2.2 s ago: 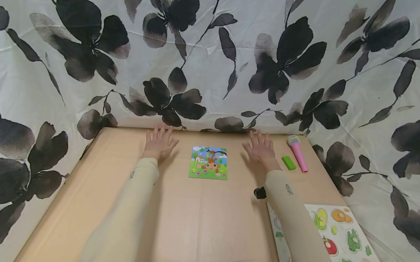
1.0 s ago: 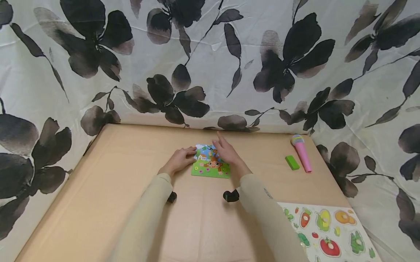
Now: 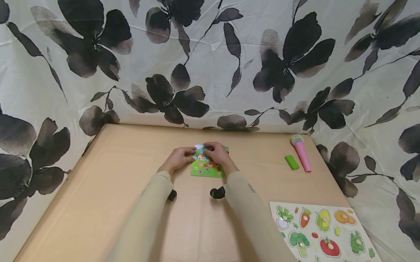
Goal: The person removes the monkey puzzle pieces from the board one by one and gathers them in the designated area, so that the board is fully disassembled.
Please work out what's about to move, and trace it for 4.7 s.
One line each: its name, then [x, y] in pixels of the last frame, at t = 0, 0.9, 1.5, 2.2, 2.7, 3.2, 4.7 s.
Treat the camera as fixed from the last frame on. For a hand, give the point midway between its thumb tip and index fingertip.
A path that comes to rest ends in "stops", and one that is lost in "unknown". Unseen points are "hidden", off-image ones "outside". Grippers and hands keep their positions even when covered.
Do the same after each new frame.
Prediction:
jigsaw piece with sky and green leaves: [201, 149] [201, 149] [201, 149] [201, 149] [201, 149] [216, 140] [237, 146]
right hand: [202, 148] [200, 149] [200, 149] [199, 150] [198, 149] [216, 139] [239, 146]

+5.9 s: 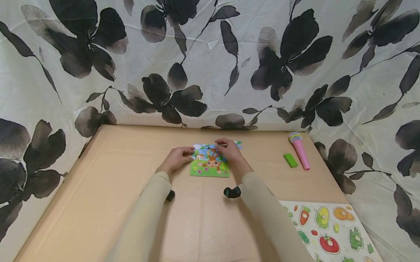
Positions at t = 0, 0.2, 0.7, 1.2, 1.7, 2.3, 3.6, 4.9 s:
right hand: [214, 144] [210, 147] [206, 150] [203, 152] [203, 152] [204, 153] [203, 152] [211, 144]

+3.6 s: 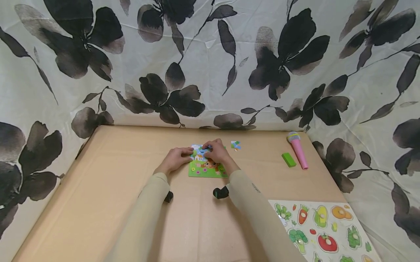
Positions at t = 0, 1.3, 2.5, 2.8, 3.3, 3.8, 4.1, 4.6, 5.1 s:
jigsaw piece with branch and monkey tail: [208, 148] [212, 146] [248, 145] stops
right hand: [202, 152] [209, 144] [247, 143] [246, 143] [246, 144] [246, 144] [245, 142] [226, 142] [215, 150]

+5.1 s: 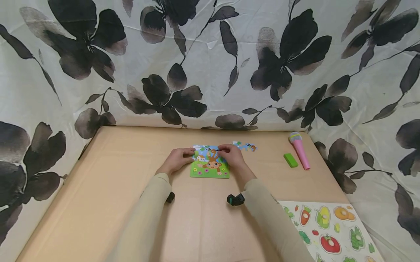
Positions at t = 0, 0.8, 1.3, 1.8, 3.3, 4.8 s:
jigsaw piece with sky and dark branch: [220, 151] [220, 151] [220, 151] [220, 151] [225, 149] [267, 148]
right hand: [217, 150] [215, 157] [214, 156] [214, 156] [219, 150] [266, 147]

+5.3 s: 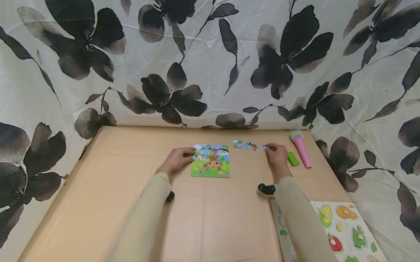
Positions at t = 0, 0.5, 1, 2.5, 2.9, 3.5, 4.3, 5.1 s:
right hand: [267, 147] [267, 146] [246, 139] [201, 156] [199, 158] stops

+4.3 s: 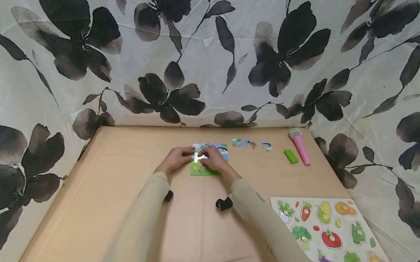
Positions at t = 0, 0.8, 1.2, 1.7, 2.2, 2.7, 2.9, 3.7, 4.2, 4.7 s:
jigsaw piece with small house: [201, 156] [201, 156] [201, 155] [216, 150] [237, 151] stops
right hand: [197, 159] [197, 158] [199, 154] [216, 146] [238, 150] [237, 152] [237, 152] [231, 149] [215, 152] [209, 154]

